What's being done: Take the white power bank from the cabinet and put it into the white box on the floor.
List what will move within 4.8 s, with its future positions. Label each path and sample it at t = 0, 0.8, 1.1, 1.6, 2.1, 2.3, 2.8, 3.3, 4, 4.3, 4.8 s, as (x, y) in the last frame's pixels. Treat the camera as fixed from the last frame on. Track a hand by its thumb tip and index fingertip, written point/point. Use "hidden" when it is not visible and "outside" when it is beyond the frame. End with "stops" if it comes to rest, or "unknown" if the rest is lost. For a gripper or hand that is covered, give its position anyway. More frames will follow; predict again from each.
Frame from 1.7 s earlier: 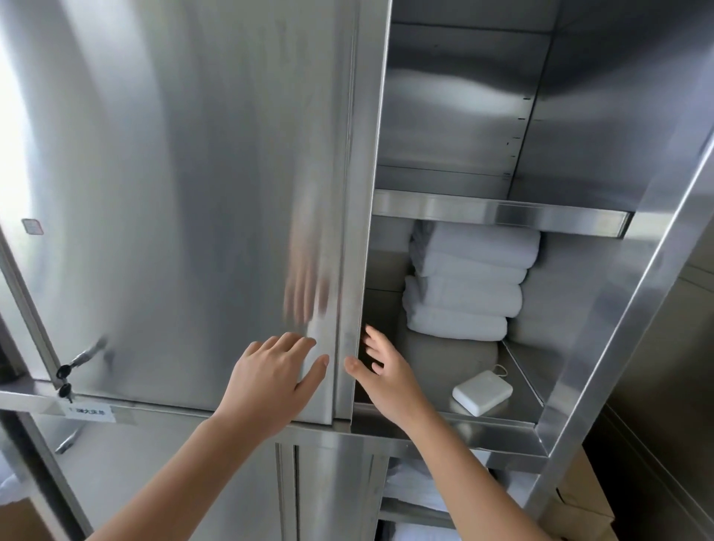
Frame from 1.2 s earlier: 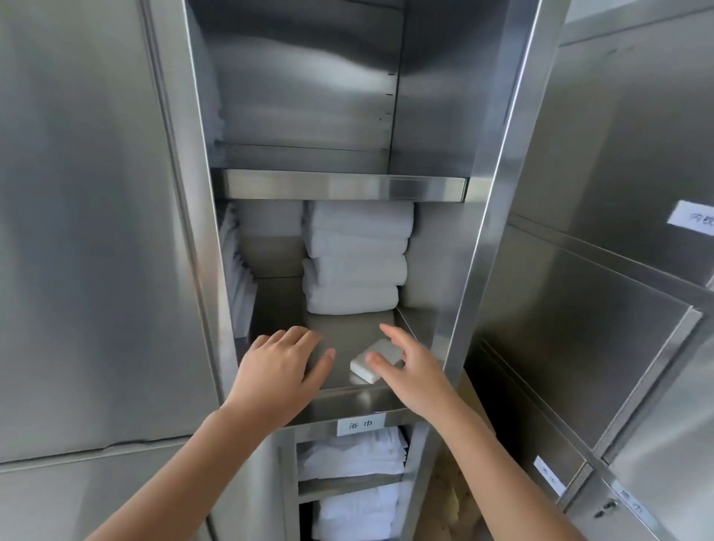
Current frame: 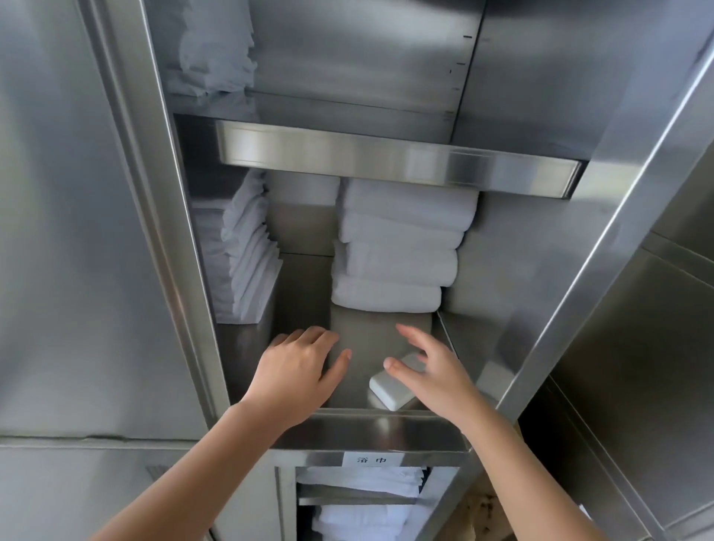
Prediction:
white power bank: (398, 383) (400, 385) (395, 380) (388, 386) (387, 371) (395, 332) (397, 268) (418, 286) (404, 434) outside hidden
left hand: (344, 352)/(334, 343) (359, 352)/(345, 350) (346, 353)/(335, 349) (347, 360)/(335, 356) (338, 355)/(330, 350) (342, 319)/(336, 309) (326, 275)/(316, 266) (343, 303)/(314, 294) outside/(176, 514) outside unknown
right hand: (387, 360)/(395, 323) (397, 407)/(390, 353) (381, 396)/(387, 360) (379, 407)/(383, 363) (375, 397)/(387, 356) (382, 356)/(397, 319) (384, 292)/(399, 258) (412, 318)/(408, 266) (406, 506)/(370, 391) outside/(285, 509) unknown

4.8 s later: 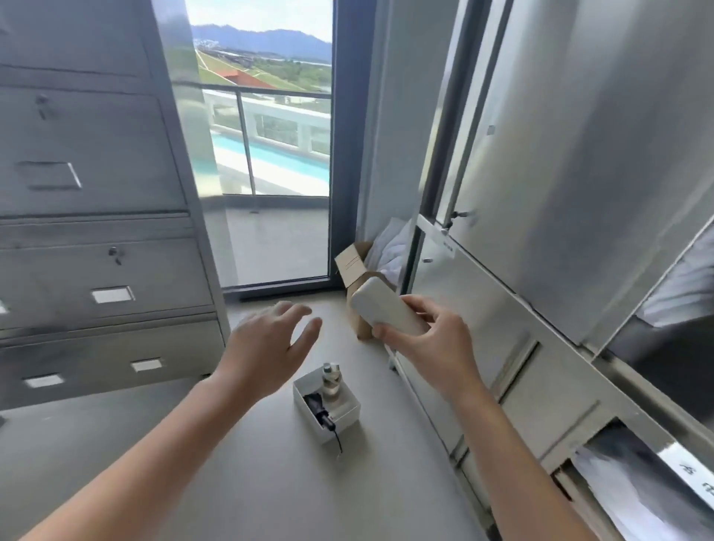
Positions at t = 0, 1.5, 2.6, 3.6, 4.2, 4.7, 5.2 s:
white power bank: (388, 309) (295, 237) (324, 288) (316, 365) (358, 366) (355, 372) (340, 403)
left hand: (318, 319)/(313, 316) (263, 236)/(262, 240) (300, 279)/(299, 284) (304, 346)/(303, 350) (349, 354)/(352, 354) (341, 354)/(344, 354) (336, 360)/(341, 359)
right hand: (373, 332)/(395, 301) (284, 238)/(302, 237) (317, 285)/(326, 292) (310, 362)/(318, 369) (350, 365)/(363, 367) (346, 373)/(361, 373) (334, 407)/(347, 400)

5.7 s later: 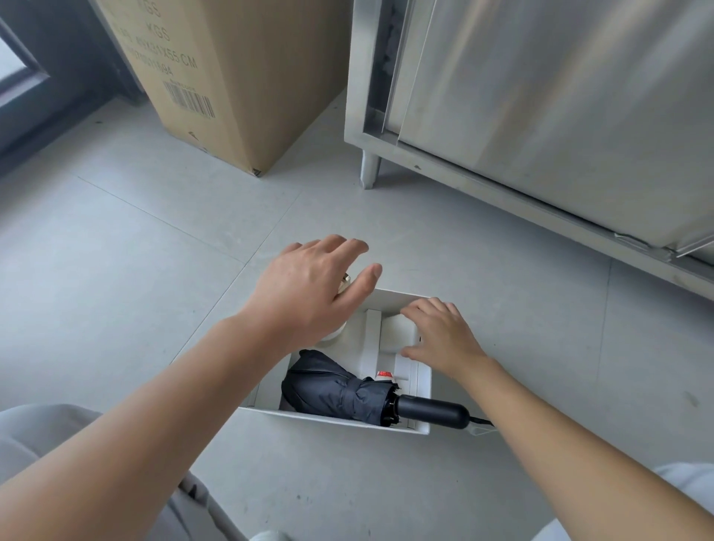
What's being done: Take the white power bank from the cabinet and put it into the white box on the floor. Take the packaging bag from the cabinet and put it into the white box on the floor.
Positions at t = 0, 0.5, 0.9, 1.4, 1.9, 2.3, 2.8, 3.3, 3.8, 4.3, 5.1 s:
white power bank: (400, 332) (401, 331) (402, 329) (400, 328) (399, 330) (399, 330) (392, 321) (399, 321) (423, 314) stops
left hand: (375, 265)/(363, 251) (379, 267)/(368, 253) (379, 268)/(368, 256) (382, 271)/(368, 261) (376, 254)/(362, 246) (386, 261)/(372, 254) (382, 259)/(369, 252) (379, 261)/(365, 253) (390, 244)/(369, 238) (409, 149)/(368, 172) unknown
right hand: (400, 349)/(401, 313) (405, 342)/(405, 302) (409, 341)/(422, 301) (393, 339)/(401, 306) (395, 323)/(406, 279) (396, 343)/(402, 288) (393, 341)/(405, 295) (386, 330)/(405, 282) (417, 272)/(435, 235) (481, 215)/(493, 167) unknown

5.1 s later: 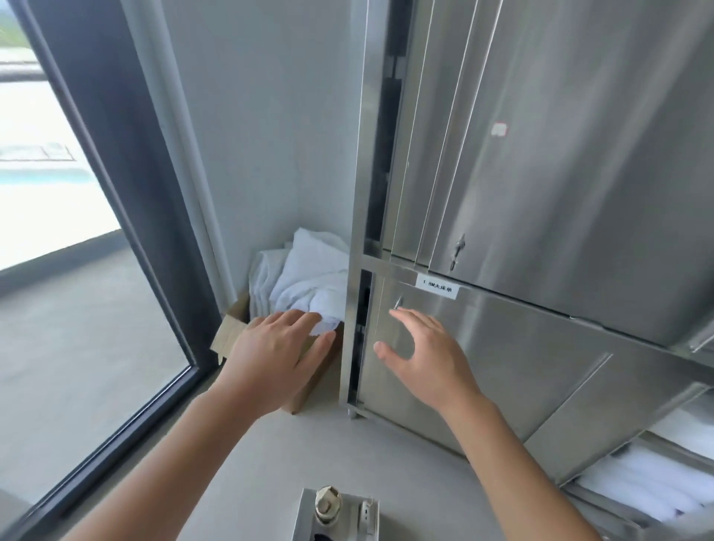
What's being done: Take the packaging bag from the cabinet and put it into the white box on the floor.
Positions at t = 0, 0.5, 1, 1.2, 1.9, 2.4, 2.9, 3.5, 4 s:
steel sliding door with red sticker and keys: (597, 145) (597, 145) (597, 145) (597, 145) (597, 145) (597, 145) (597, 145) outside outside
left hand: (329, 334)/(319, 324) (378, 332)/(365, 310) (669, 362)/(623, 329) outside/(699, 349) outside outside outside outside outside
right hand: (380, 339)/(392, 305) (427, 333)/(441, 297) outside outside outside outside outside outside outside

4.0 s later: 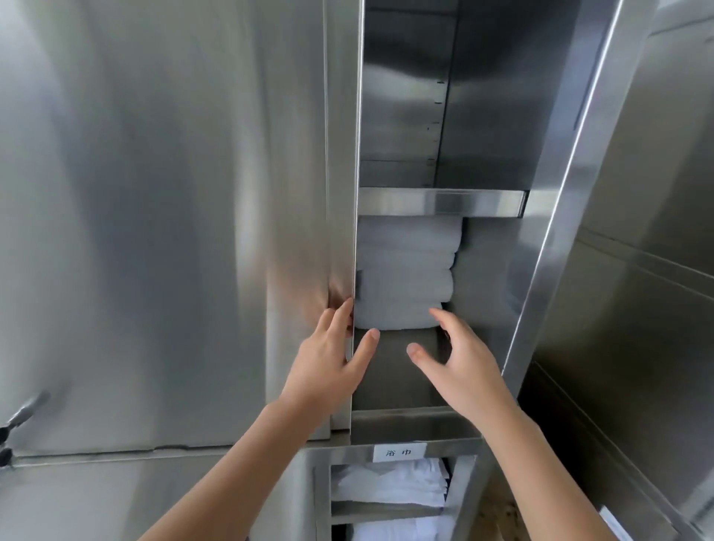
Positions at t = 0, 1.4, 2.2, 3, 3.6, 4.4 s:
steel sliding door with red sticker and keys: (162, 212) (319, 215) (194, 424) stops
left hand: (375, 330)/(355, 295) (501, 365)/(481, 337) (62, 521)/(59, 498) outside outside outside
right hand: (411, 343)/(432, 305) (540, 390)/(553, 344) (156, 494)/(179, 417) outside outside outside

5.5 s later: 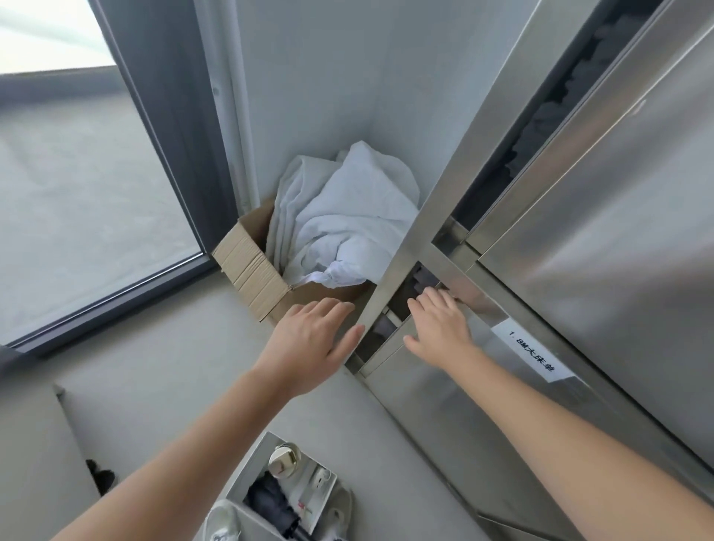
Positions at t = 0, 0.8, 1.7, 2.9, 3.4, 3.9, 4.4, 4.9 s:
plain steel sliding door with small lock: (519, 441) outside outside stops
left hand: (359, 325)/(349, 313) (416, 405)/(404, 382) (466, 425)/(450, 400) (390, 386)/(372, 360) (356, 412)/(348, 389) (364, 408)/(347, 394) (352, 417)/(341, 412) (345, 413)/(337, 408)
right hand: (406, 334)/(413, 306) (493, 432)/(513, 402) (512, 471)/(535, 439) (424, 386)/(435, 343) (394, 434)/(419, 401) (391, 415)/(408, 384) (373, 421)/(386, 404) (366, 424)/(378, 410)

